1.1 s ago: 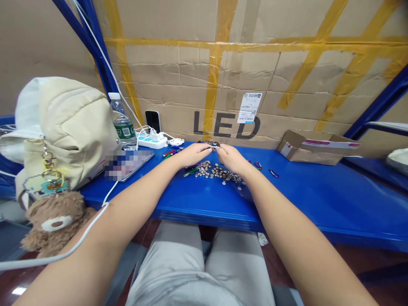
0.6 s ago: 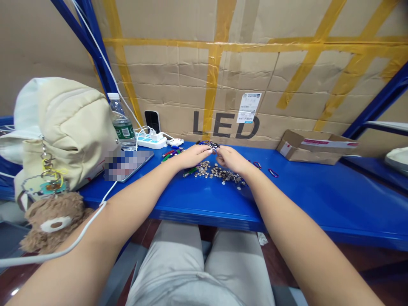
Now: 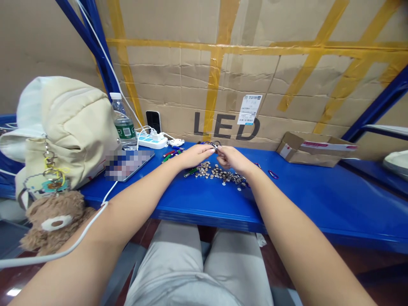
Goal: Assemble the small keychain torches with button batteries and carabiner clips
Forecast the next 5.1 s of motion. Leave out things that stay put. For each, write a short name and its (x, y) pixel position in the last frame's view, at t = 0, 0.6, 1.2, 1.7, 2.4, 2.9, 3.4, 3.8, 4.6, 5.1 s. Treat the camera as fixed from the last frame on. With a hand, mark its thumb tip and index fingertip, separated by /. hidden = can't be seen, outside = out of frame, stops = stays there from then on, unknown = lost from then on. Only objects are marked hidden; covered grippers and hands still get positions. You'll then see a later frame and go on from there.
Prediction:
silver keychain torch body: hidden hidden hidden (191, 151) (194, 152) (200, 147) (207, 152) (208, 152) (204, 150) (205, 152)
left hand: (215, 151)/(217, 155) (214, 147)/(213, 154) (198, 134)/(200, 135) (189, 152)/(189, 152) (191, 153)/(191, 153) (200, 149)/(199, 148) (204, 156)/(203, 156) (208, 157)/(207, 157) (202, 155)/(203, 153) (203, 157)/(204, 154)
right hand: (218, 147)/(225, 155) (217, 150)/(226, 157) (218, 146)/(222, 153) (215, 155)/(219, 160) (211, 163)/(209, 163) (210, 163)/(207, 164) (213, 153)/(213, 152) (216, 149)/(216, 148) (212, 160)/(210, 159) (210, 162)/(209, 164)

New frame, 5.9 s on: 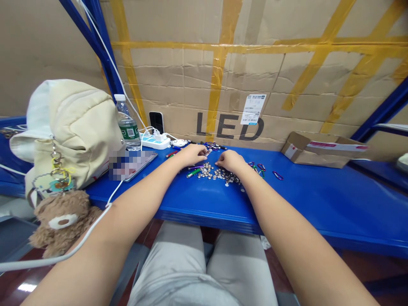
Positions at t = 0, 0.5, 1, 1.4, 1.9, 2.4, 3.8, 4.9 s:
silver button battery: hidden hidden hidden hidden (215, 158) (220, 166) (213, 155) (213, 154)
right hand: (216, 164)/(219, 165) (216, 164)/(220, 168) (217, 167)/(216, 167) (218, 165)/(219, 168) (216, 158)/(217, 160) (221, 166)/(221, 167) (215, 156)/(216, 158) (212, 155)/(213, 158)

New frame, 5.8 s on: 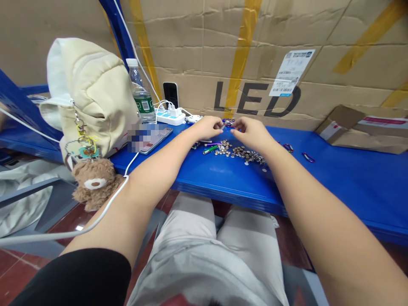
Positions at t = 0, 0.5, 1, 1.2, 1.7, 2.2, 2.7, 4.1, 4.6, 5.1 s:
silver button battery: hidden hidden hidden (222, 142) (223, 144) (232, 125) (232, 126) hidden hidden hidden
left hand: (222, 132)/(222, 129) (219, 131)/(218, 128) (219, 134)/(219, 132) (219, 134)/(219, 132) (220, 135)/(219, 133) (223, 136)/(224, 134) (223, 136)/(224, 134) (227, 132)/(230, 117) (228, 128)/(229, 118) (229, 126)/(230, 119)
right hand: (233, 131)/(231, 127) (227, 142)/(222, 143) (222, 143)/(223, 144) (222, 143)/(223, 144) (226, 146)/(225, 146) (234, 125)/(232, 126) (235, 128)/(229, 128) (234, 135)/(234, 132) (237, 131)/(236, 127) (252, 134)/(252, 135)

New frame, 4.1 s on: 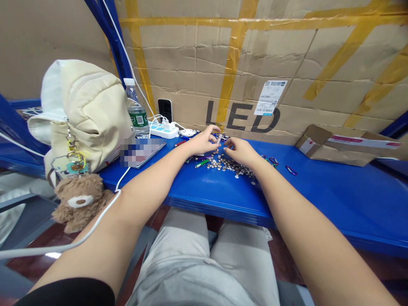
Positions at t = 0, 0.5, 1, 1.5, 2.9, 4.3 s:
small torch end cap: hidden hidden hidden (239, 157) (229, 145) (229, 141)
left hand: (218, 147)/(220, 133) (219, 143)/(220, 134) (220, 142)/(221, 135) (219, 141)/(222, 136) (224, 148)/(227, 146) (225, 144)/(228, 141)
right hand: (225, 149)/(224, 146) (228, 146)/(227, 142) (241, 148)/(242, 149) (239, 159)/(241, 160) (231, 146)/(228, 144) (231, 141)/(231, 146)

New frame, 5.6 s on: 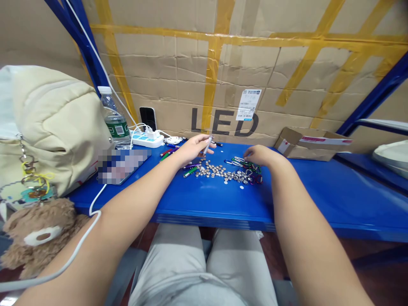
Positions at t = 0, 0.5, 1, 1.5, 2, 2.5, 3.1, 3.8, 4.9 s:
small torch end cap: (212, 138) (212, 141) (210, 140) (214, 146) (213, 145) (210, 143) hidden hidden hidden
small carabiner clip: hidden (236, 159) (221, 149) (217, 147) (217, 151) (215, 148) (218, 145) (216, 147) hidden
left hand: (210, 140)/(215, 139) (213, 142)/(216, 143) (213, 143)/(214, 145) (218, 153)/(213, 157) (214, 149)/(205, 153) (212, 148)/(206, 152) (216, 150)/(214, 157) (214, 149)/(213, 154) (187, 158)/(187, 157)
right hand: (247, 161)/(243, 160) (238, 162)/(241, 164) (223, 151)/(226, 153) (216, 145)/(220, 152) (216, 149)/(218, 154) (214, 152)/(216, 156) (217, 148)/(214, 152) (216, 151)/(215, 157) (211, 160)/(208, 158)

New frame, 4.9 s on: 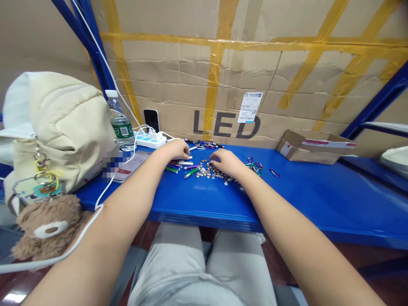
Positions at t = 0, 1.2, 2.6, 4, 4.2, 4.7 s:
silver keychain torch body: (193, 149) (208, 159) (205, 158) (204, 150) stops
silver button battery: hidden hidden hidden (207, 161) (210, 151) (211, 146)
left hand: (189, 160)/(188, 158) (210, 156)/(210, 156) (202, 159)/(205, 157) (203, 154)/(205, 154) (204, 156)/(202, 158) (206, 155)/(203, 158)
right hand: (212, 161)/(209, 160) (215, 154)/(211, 155) (208, 161)/(208, 162) (209, 162)/(208, 162) (211, 152)/(210, 153) (214, 147)/(211, 146)

